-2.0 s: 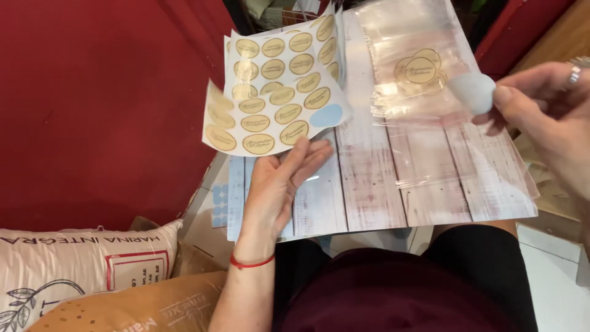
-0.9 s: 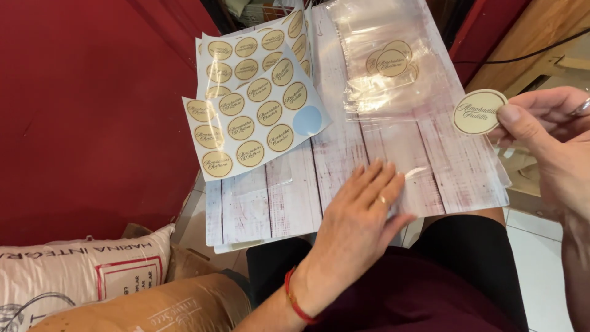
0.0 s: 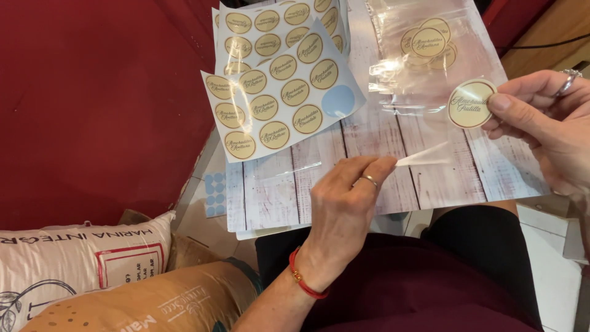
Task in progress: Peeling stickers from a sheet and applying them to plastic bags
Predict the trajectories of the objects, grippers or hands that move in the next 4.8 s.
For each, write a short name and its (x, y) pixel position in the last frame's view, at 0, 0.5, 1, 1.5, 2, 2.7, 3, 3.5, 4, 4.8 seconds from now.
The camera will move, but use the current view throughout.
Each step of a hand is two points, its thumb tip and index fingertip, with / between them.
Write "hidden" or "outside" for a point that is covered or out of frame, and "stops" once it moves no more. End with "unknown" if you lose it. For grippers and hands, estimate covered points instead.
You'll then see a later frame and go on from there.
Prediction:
round gold sticker: (471, 103) (448, 115) (426, 106) (435, 100) (431, 40) (411, 121) (420, 112) (424, 124) (422, 126) (420, 128)
clear plastic bag: (419, 148) (428, 145) (415, 129) (406, 119) (405, 118) (411, 130) (419, 134) (424, 137) stops
left hand: (385, 173)/(393, 158) (410, 172)/(418, 161) (395, 165)/(401, 154) (397, 160)/(396, 150) (390, 151)/(391, 149) (387, 182)/(395, 157) (411, 183)/(420, 160) (411, 192)/(425, 162) stops
right hand: (501, 103)/(497, 97) (476, 111)/(472, 107) (449, 99)/(445, 98) (461, 95)/(459, 91) (440, 133)/(454, 51) (430, 115)/(429, 118) (439, 109)/(443, 106) (444, 120)/(444, 120) (441, 122)/(442, 121) (430, 136)/(443, 120)

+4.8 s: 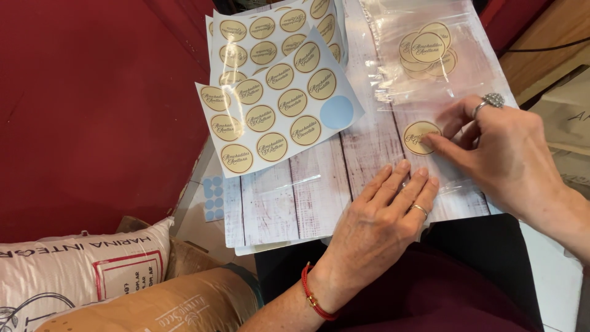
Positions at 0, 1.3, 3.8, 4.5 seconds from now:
round gold sticker: (422, 137) (424, 170) (382, 55) (382, 55)
clear plastic bag: (427, 148) (441, 169) (406, 60) (406, 60)
left hand: (418, 206)/(431, 175) (436, 213)/(451, 167) (363, 203)/(332, 160) (361, 199)/(337, 159)
right hand: (433, 145)/(446, 129) (578, 198)/(538, 156) (485, 30)/outside (293, 56)/(298, 40)

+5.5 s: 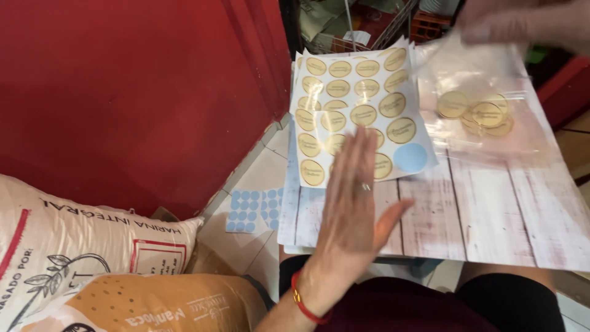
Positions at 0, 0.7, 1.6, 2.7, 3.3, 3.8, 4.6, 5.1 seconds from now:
sticker sheet with blue gaps: (355, 129) (355, 129) (355, 129) (360, 117) (359, 137) (391, 144) (425, 143) (403, 134)
round gold sticker: (401, 130) (401, 130) (401, 130) (417, 114) (414, 148) hidden hidden hidden
clear plastic bag: hidden (475, 141) (458, 191) (451, 189) stops
left hand: (417, 203)/(373, 134) (423, 189)/(437, 190) (463, 259)/(464, 220) (388, 210)/(390, 190) (398, 178)/(384, 149) (393, 192)/(384, 199) (385, 190)/(390, 186) (384, 191)/(384, 189)

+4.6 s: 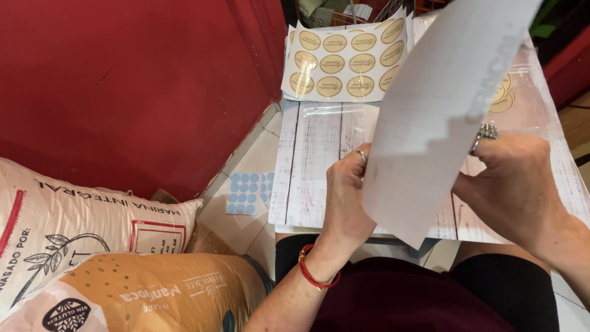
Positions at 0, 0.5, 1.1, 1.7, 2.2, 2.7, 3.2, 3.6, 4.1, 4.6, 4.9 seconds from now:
sticker sheet with blue gaps: (433, 124) (410, 116) (360, 106) (409, 124) (365, 113) (333, 120) (347, 117) stops
round gold sticker: hidden hidden (416, 132) (420, 132) (424, 132) (524, 138) (441, 173) (462, 184) (464, 184) (470, 183) (529, 160)
left hand: (391, 176)/(396, 172) (389, 177)/(390, 175) (383, 156)/(380, 140) (391, 182)/(385, 185) (384, 158)/(376, 143) (360, 138)/(379, 131) (435, 176)/(441, 157) (442, 172)/(445, 157) (447, 167)/(453, 155) (462, 169)/(464, 152) (450, 194)/(451, 150)
right hand: (442, 167)/(439, 148) (431, 162)/(426, 156) (459, 127)/(490, 82) (423, 158)/(426, 140) (442, 138)/(439, 131) (550, 145)/(560, 142) (466, 213)/(477, 179) (485, 187)/(489, 180) (489, 187)/(487, 182) (498, 191)/(498, 186) (556, 172)/(573, 163)

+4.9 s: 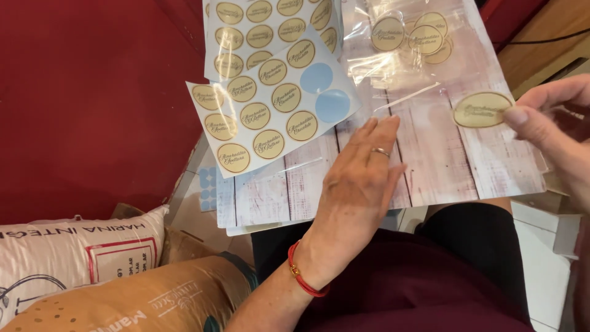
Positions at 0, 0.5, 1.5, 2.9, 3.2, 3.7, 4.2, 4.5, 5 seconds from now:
round gold sticker: (482, 110) (434, 133) (425, 136) (448, 146) (490, 147) (536, 147) (500, 120) (470, 97) (396, 42)
clear plastic bag: (417, 143) (417, 143) (417, 143) (457, 153) (472, 183) (539, 149) outside (430, 42) (417, 46)
left hand: (402, 166)/(395, 119) (405, 175)/(391, 114) (409, 178)/(392, 116) (437, 218)/(410, 140) (468, 220)/(435, 145) (411, 107)/(412, 72) (421, 109)/(417, 73) (421, 107)/(421, 83) (414, 167)/(417, 129)
right hand: (510, 118)/(526, 105) (462, 126)/(460, 130) (447, 139)/(453, 136) (453, 228)/(480, 134) (471, 218)/(450, 167) (550, 143)/(527, 143) outside (426, 65)/(396, 39) (417, 50)/(413, 27)

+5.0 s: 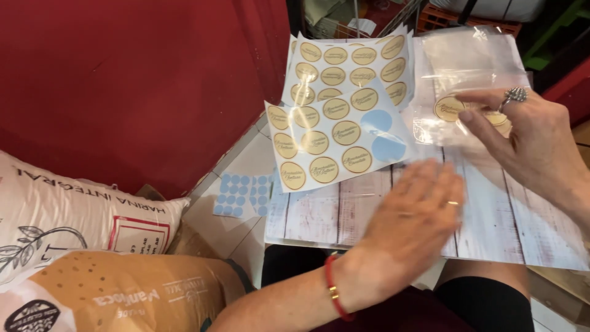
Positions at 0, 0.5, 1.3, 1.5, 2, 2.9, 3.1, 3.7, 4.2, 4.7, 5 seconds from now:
sticker sheet with blue gaps: (332, 136) (330, 142) (343, 74) (335, 99) (340, 103) stops
clear plastic bag: hidden hidden (351, 192) (344, 188) (354, 193) (473, 248) (470, 215) (496, 188) (461, 169) (459, 183) (445, 196)
left hand: (445, 215)/(454, 182) (388, 227)/(373, 185) (355, 244)/(354, 227) (353, 248)/(350, 242) (381, 258)/(388, 238) outside/(516, 328) (476, 180)/(456, 101) (490, 160)/(490, 152) (500, 81)/(491, 92) (445, 242)/(451, 205) (396, 202)/(395, 170)
right hand: (466, 114)/(466, 94) (410, 120)/(423, 112) (426, 74)/(443, 55) (406, 100)/(427, 71) (414, 191)/(411, 200) (460, 189)/(452, 174) (486, 178)/(484, 166) (527, 168)/(526, 156) (506, 144)/(505, 126) (487, 108)/(512, 77) (414, 126)/(440, 102)

